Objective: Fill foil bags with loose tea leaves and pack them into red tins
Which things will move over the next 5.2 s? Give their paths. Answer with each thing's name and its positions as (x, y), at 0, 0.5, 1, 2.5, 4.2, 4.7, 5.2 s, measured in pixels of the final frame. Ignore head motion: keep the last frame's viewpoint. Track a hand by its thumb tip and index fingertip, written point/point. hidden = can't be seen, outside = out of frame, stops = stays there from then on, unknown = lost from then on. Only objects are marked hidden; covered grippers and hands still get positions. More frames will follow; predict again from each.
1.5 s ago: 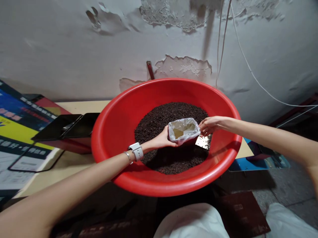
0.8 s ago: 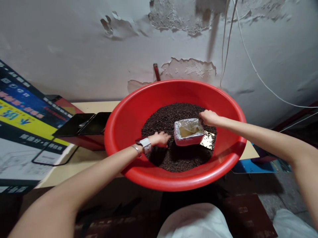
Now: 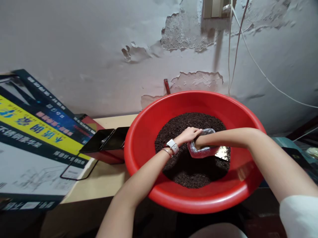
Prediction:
flat gold metal scoop: (223, 153) (223, 153) (223, 153) (223, 153) hidden hidden (220, 125)
left hand: (201, 128)/(199, 135) (177, 131)/(173, 125) (182, 130)/(179, 133) (187, 138)/(186, 135) (209, 133)/(206, 132) (204, 126)/(202, 126) (197, 118)/(195, 120)
right hand: (203, 145)/(205, 145) (209, 121)/(205, 121) (235, 136)/(226, 130) (211, 121)/(211, 119) unknown

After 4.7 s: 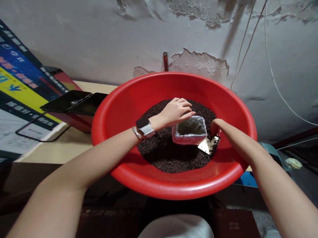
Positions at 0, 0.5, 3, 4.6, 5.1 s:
flat gold metal scoop: hidden (212, 118) (209, 140) stops
left hand: (194, 113)/(192, 113) (188, 102)/(186, 105) (173, 118)/(171, 116) (172, 123)/(174, 121) (193, 112)/(195, 105)

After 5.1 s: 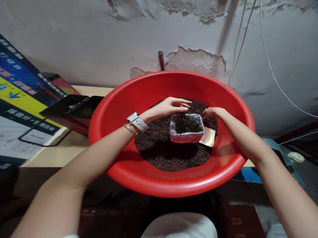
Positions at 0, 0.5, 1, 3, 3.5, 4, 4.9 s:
red tin with foil bag liner: (187, 128) (189, 130) (188, 130) (159, 85) (153, 82) (147, 79) (181, 111)
flat gold metal scoop: (208, 137) (208, 137) (208, 137) (200, 107) (182, 102) (178, 111) hidden
left hand: (188, 110)/(192, 103) (182, 120)/(187, 118) (180, 120)/(186, 120) (143, 83)/(147, 84) unknown
right hand: (216, 128)/(208, 113) (190, 119)/(186, 104) (187, 111)/(186, 106) (202, 102)/(200, 101) (186, 103)/(184, 100) (185, 116)/(184, 118) unknown

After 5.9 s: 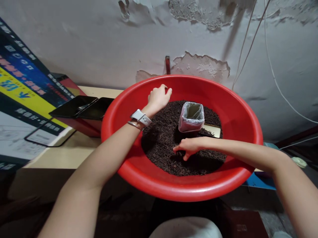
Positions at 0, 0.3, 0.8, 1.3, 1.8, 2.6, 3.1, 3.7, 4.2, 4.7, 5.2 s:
left hand: (170, 90)/(166, 89) (164, 84)/(162, 83) (164, 94)/(163, 92) (166, 97)/(164, 94) (167, 98)/(165, 95) (168, 101)/(169, 98) (169, 105)/(168, 104) (170, 108)/(169, 107) (171, 110)/(169, 108) (168, 103)/(168, 101) (167, 102)/(167, 99)
right hand: (184, 160)/(174, 153) (182, 120)/(177, 114) (194, 107)/(188, 104) (189, 170)/(166, 154) (185, 171)/(171, 154) (185, 112)/(185, 105) (187, 119)/(185, 115) (209, 176)/(184, 149) (194, 172)/(174, 155) (177, 155)/(171, 147) (192, 97)/(192, 97)

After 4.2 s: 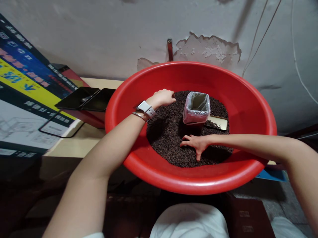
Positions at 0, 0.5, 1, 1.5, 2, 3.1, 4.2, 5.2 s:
left hand: (175, 100)/(173, 98) (171, 93)/(171, 91) (171, 92)/(171, 89) (173, 96)/(172, 95) (173, 96)/(173, 95) (174, 94)/(174, 92) stops
right hand: (199, 163)/(179, 147) (182, 147)/(176, 139) (198, 86)/(198, 86) (182, 118)/(181, 115) (188, 165)/(159, 155) (198, 93)/(192, 86) (197, 161)/(180, 151) (195, 90)/(193, 80)

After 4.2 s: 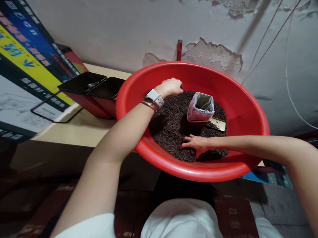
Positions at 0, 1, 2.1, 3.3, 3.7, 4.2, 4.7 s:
right hand: (195, 158)/(180, 147) (204, 91)/(203, 81) (189, 151)/(189, 135) (193, 163)/(174, 138) (169, 143)/(162, 123) (192, 164)/(178, 149) (222, 134)/(211, 129)

